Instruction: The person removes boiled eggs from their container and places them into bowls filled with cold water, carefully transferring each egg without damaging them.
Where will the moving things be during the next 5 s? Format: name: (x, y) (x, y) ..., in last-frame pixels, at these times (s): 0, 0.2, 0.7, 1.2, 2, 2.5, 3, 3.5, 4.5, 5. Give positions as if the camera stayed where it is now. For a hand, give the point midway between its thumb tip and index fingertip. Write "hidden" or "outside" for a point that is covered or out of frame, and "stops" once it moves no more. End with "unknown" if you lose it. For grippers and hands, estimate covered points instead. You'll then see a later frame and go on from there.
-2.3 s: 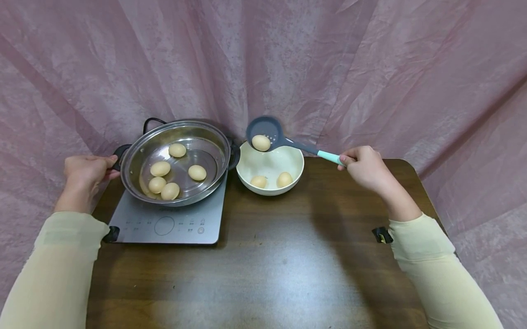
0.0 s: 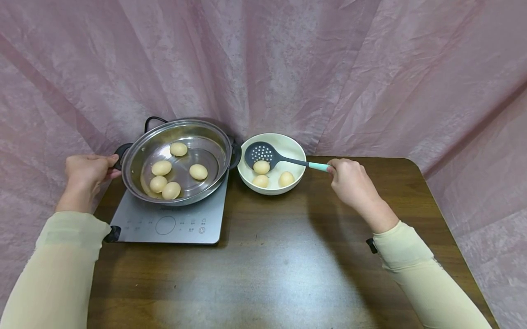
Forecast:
gray slotted spoon with mint handle: (288, 160) (288, 160) (288, 158) (289, 154) (291, 140) (281, 113) (247, 115) (235, 138) (224, 160) (218, 172)
light brown boiled egg: (198, 172) (198, 172) (198, 172) (198, 172) (198, 172) (198, 172) (198, 172) (198, 172) (196, 178) (185, 192)
right hand: (326, 169) (326, 169) (326, 166) (327, 164) (333, 156) (325, 139) (295, 137) (274, 149) (266, 169) (263, 175)

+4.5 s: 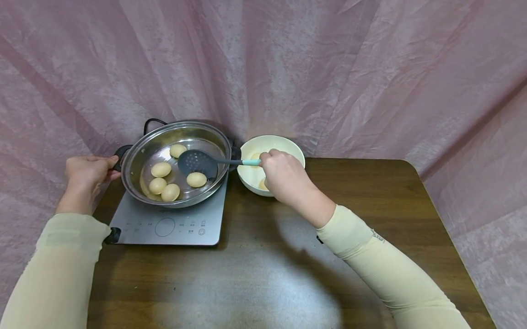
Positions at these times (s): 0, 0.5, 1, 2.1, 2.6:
gray slotted spoon with mint handle: (224, 162) (218, 174) (217, 176) (227, 150) (228, 150)
light brown boiled egg: (196, 179) (185, 194) (176, 194) (191, 166) (191, 166)

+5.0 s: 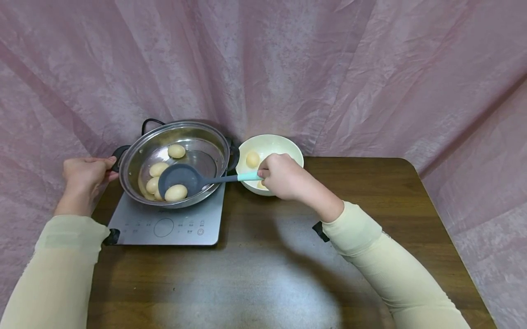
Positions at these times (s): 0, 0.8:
gray slotted spoon with mint handle: (212, 181) (221, 164)
light brown boiled egg: (175, 193) (185, 168)
right hand: (259, 179) (271, 167)

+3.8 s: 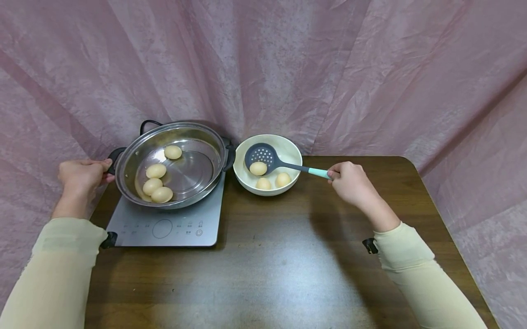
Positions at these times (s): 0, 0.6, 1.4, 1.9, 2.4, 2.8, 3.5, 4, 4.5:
gray slotted spoon with mint handle: (288, 165) (286, 164) (283, 162) (283, 160) (283, 157) (284, 151) (279, 138) (244, 134) (227, 148)
right hand: (325, 175) (323, 175) (319, 171) (319, 169) (320, 167) (323, 165) (324, 157) (293, 151) (267, 161)

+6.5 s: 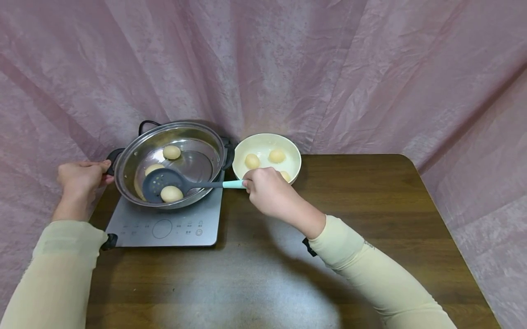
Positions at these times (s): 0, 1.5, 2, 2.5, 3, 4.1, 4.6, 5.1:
gray slotted spoon with mint handle: (198, 185) (210, 167) (222, 158) (242, 147) (259, 142) (287, 152) (287, 161) (285, 164)
light brown boiled egg: (171, 194) (177, 172) (187, 161) (207, 146) (226, 139) (257, 149) (257, 158) (257, 164)
right hand: (246, 188) (257, 175) (268, 169) (288, 160) (305, 158) (325, 171) (323, 176) (320, 178)

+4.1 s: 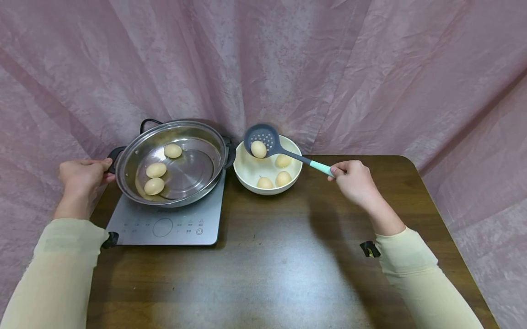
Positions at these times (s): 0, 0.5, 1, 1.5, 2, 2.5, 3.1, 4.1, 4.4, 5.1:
gray slotted spoon with mint handle: (288, 153) (288, 161) (287, 164) (283, 165) (281, 165) (281, 163) (281, 162) (283, 146) (276, 132) (220, 145)
light brown boiled egg: (259, 149) (259, 158) (259, 164) (255, 167) (254, 169) (254, 170) (251, 176) stops
right hand: (327, 171) (324, 177) (322, 178) (318, 178) (317, 177) (317, 176) (318, 174) (321, 165) (315, 154) (258, 159)

